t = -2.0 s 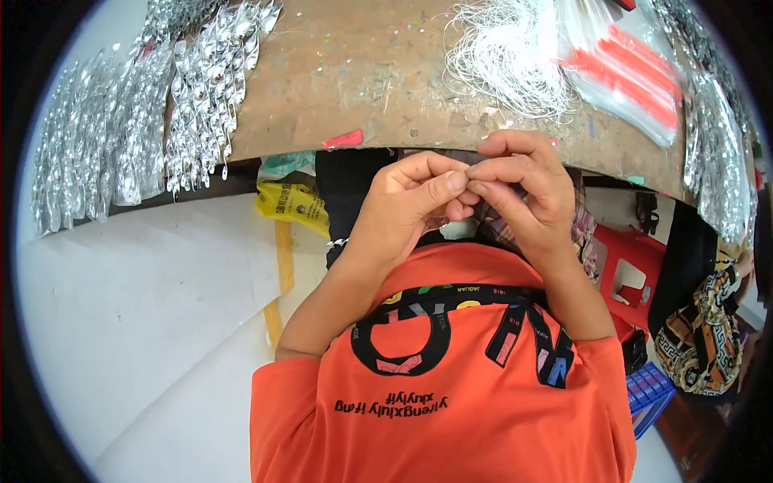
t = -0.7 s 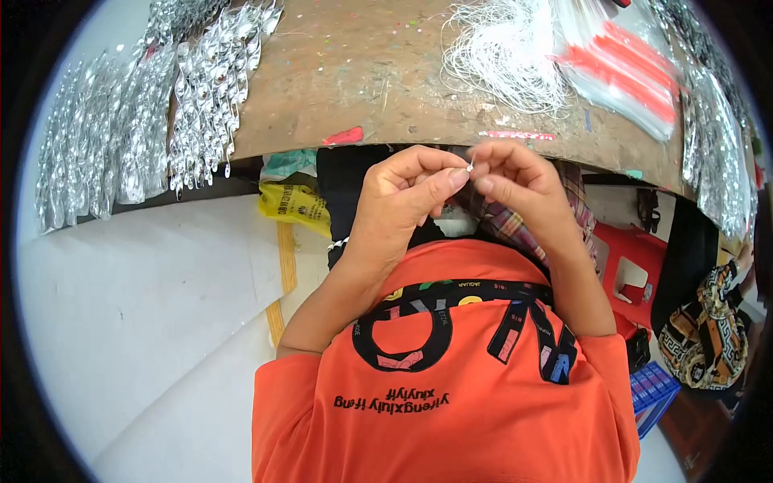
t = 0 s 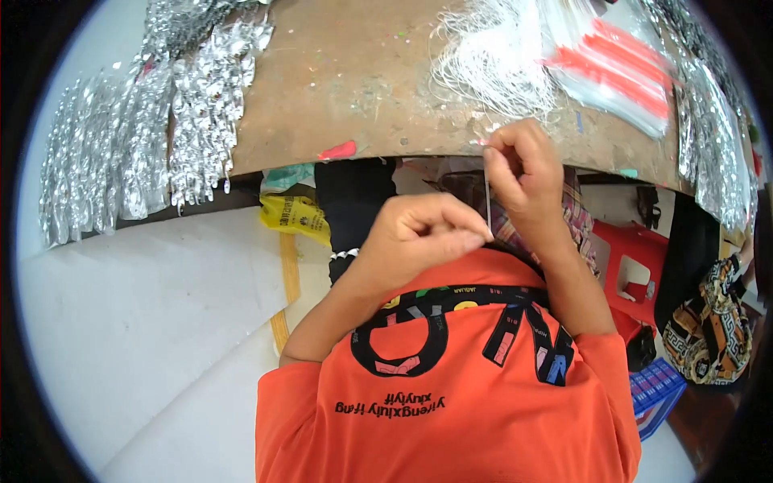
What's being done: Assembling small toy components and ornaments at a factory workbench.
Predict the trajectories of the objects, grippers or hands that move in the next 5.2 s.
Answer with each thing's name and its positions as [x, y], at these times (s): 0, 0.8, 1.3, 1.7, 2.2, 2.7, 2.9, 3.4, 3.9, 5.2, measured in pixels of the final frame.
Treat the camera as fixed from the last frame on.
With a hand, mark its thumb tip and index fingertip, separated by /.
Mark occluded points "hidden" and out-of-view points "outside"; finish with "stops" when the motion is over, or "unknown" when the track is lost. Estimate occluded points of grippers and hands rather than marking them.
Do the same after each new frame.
silver twisted spiral ornament: [350, 252] [172, 84] hidden hidden hidden hidden hidden hidden hidden hidden
silver twisted spiral ornament: hidden outside outside outside [168, 87] [351, 220] [347, 167] [450, 144] [414, 136] [439, 157]
thin white string: hidden hidden hidden hidden hidden hidden hidden [475, 165] [475, 143] [450, 160]
left hand: [471, 234]/[481, 226] [185, 84]/[171, 80] [295, 30]/[285, 13] outside unknown
right hand: [501, 148]/[503, 149] [543, 133]/[538, 110] [537, 135]/[535, 116] [519, 142]/[516, 124] [528, 135]/[524, 125] [472, 113]/[462, 104] [471, 113]/[462, 101] [492, 153]/[486, 155] [538, 145]/[523, 138] [478, 183]/[480, 177]

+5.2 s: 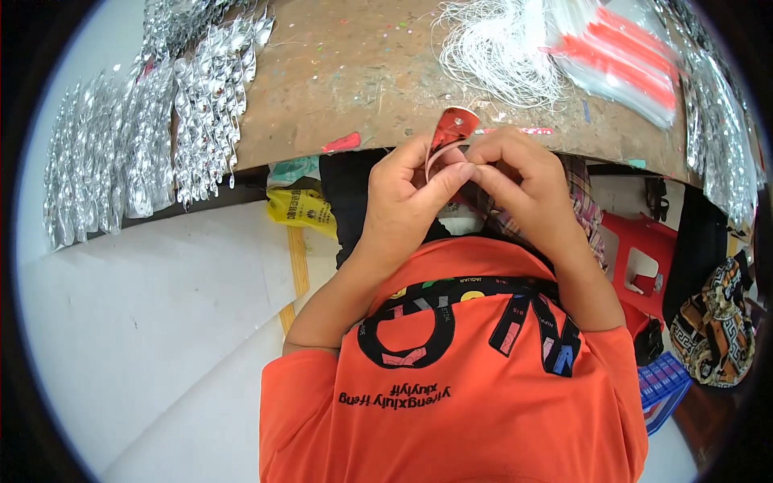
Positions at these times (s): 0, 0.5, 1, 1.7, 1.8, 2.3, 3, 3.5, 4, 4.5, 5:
silver twisted spiral ornament: [440, 145] [453, 147] [462, 149] [477, 193] [451, 209] [480, 220] [480, 201] [468, 192] [409, 181] [389, 218] [351, 238]
thin white string: [452, 147] [486, 141] [479, 139] [459, 139] [459, 128] [506, 209] [488, 185] [501, 165] [468, 150] [457, 174] [474, 171]
left hand: [467, 169]/[457, 162] [462, 174]/[473, 153] [472, 181]/[475, 154] [475, 211]/[482, 163] [472, 212]/[483, 169] [477, 217]/[484, 200] [462, 191]/[468, 180] [491, 206]/[487, 167] [399, 198]/[418, 163] [401, 225]/[416, 198] [458, 183]/[461, 179]
right hand: [481, 171]/[482, 164] [507, 159]/[506, 153] [501, 155]/[501, 153] [503, 164]/[497, 154] [506, 174]/[502, 164] [501, 207]/[500, 189] [517, 177]/[494, 176] [520, 146]/[512, 146] [527, 121]/[519, 127] [510, 128]/[501, 133] [487, 158]/[481, 154]

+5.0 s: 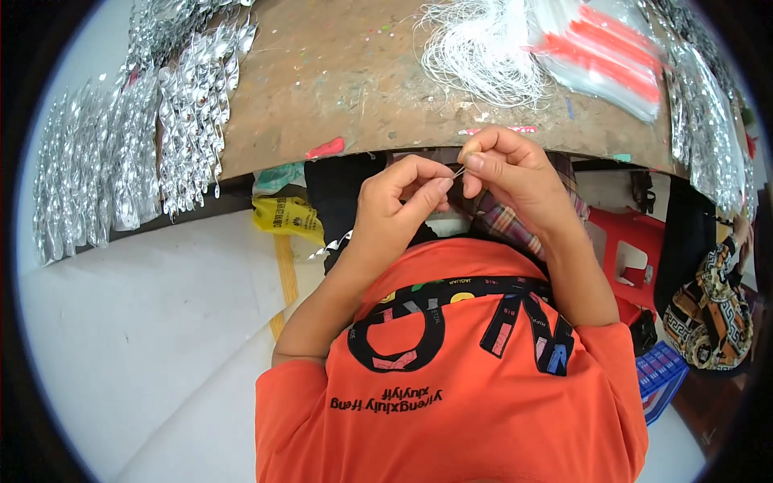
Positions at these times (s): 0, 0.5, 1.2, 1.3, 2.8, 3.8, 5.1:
left hand: [443, 183]/[445, 179] [441, 176]/[442, 176] [445, 169]/[450, 161] [445, 167]/[450, 160] [438, 174]/[439, 173] [433, 178]/[432, 176] [431, 187]/[435, 180]
right hand: [471, 157]/[465, 154] [484, 166]/[474, 146] [471, 163]/[468, 161] [471, 166]/[466, 162] [461, 188]/[460, 172] [481, 166]/[472, 144] [478, 173]/[471, 156]

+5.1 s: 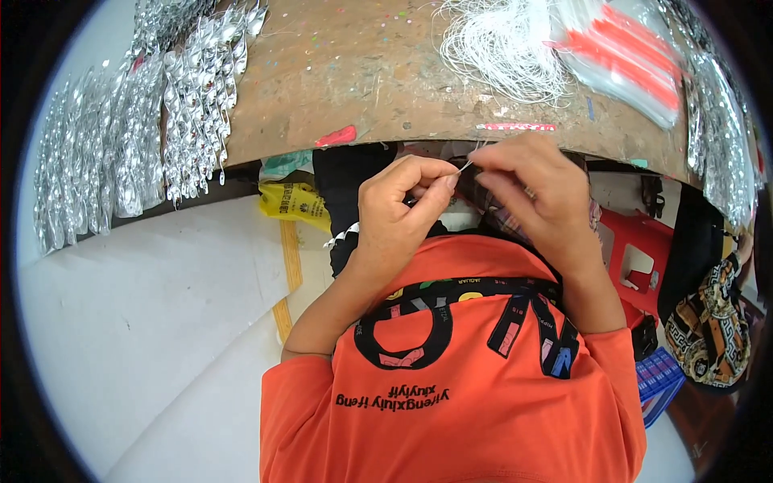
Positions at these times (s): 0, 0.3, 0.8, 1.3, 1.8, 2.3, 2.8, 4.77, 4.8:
silver twisted spiral ornament: [345, 233] [349, 234] [346, 233] [347, 234] [348, 231] [349, 232] [338, 241] [327, 248] [327, 248]
left hand: [446, 182]/[450, 175] [457, 186]/[460, 176] [451, 171]/[458, 161] [456, 170]/[460, 165] [454, 177]/[452, 175] [450, 175]/[450, 171] [451, 175]/[454, 171] [447, 175]/[451, 178] [447, 174]/[451, 178]
right hand: [496, 171]/[490, 153] [485, 167]/[481, 156] [479, 167]/[478, 160] [478, 178]/[481, 171] [483, 173]/[483, 160] [473, 174]/[474, 165] [479, 170]/[475, 159] stops

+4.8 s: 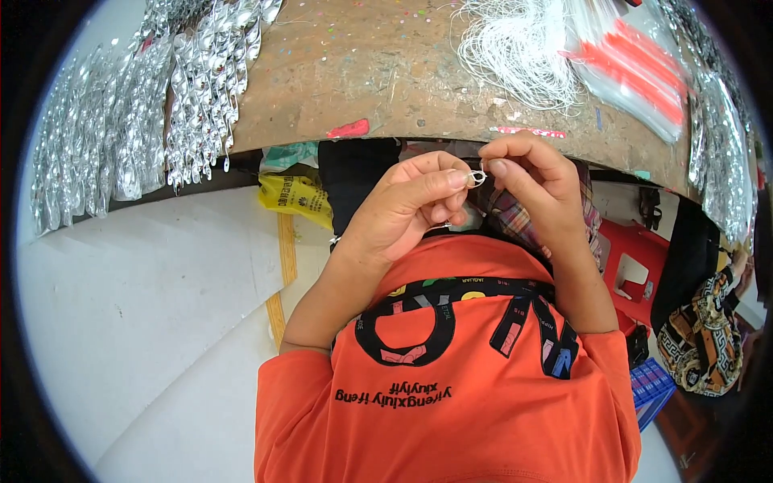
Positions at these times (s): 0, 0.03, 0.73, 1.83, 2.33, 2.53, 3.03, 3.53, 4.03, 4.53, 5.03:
silver twisted spiral ornament: [335, 240] [335, 240] [353, 234] [354, 233] [353, 232] [353, 234] [347, 237] [352, 235] [355, 231] [343, 250] [357, 244]
thin white string: [477, 176] [477, 176] [475, 171] [481, 169] [475, 169] [477, 173] [469, 161] [473, 169] [470, 163] [484, 168] [487, 173]
left hand: [460, 173]/[463, 177] [459, 173]/[462, 177] [463, 176]/[463, 173] [465, 177]/[464, 176] [459, 178]/[458, 176] [463, 181]/[464, 176] [459, 166]/[466, 159] [462, 173]/[462, 170] [458, 169]/[459, 164] [469, 166]/[471, 162] [479, 172]/[478, 169]

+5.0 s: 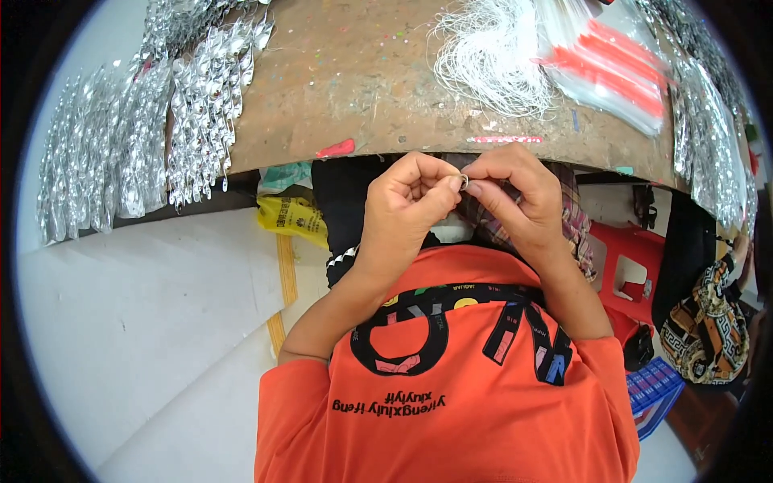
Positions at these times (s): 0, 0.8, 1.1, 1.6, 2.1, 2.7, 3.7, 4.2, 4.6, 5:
silver twisted spiral ornament: [345, 254] [339, 253] [343, 254] [354, 256] [298, 111] [192, 103] hidden hidden hidden hidden
thin white string: [464, 181] [476, 167] hidden hidden hidden hidden hidden hidden hidden hidden
left hand: [455, 181]/[455, 178] [450, 172]/[457, 172] [424, 178]/[430, 181] [474, 236]/[480, 229] [298, 136]/[295, 118] [197, 79]/[188, 78] outside outside/[220, 1] outside unknown
right hand: [477, 186]/[476, 175] [469, 195]/[456, 162] [455, 178]/[453, 171] [476, 168]/[478, 149] [550, 119]/[547, 95] [530, 129]/[525, 119] [520, 126]/[518, 119] [520, 128]/[519, 122] [514, 121]/[512, 113] [516, 126]/[513, 118]

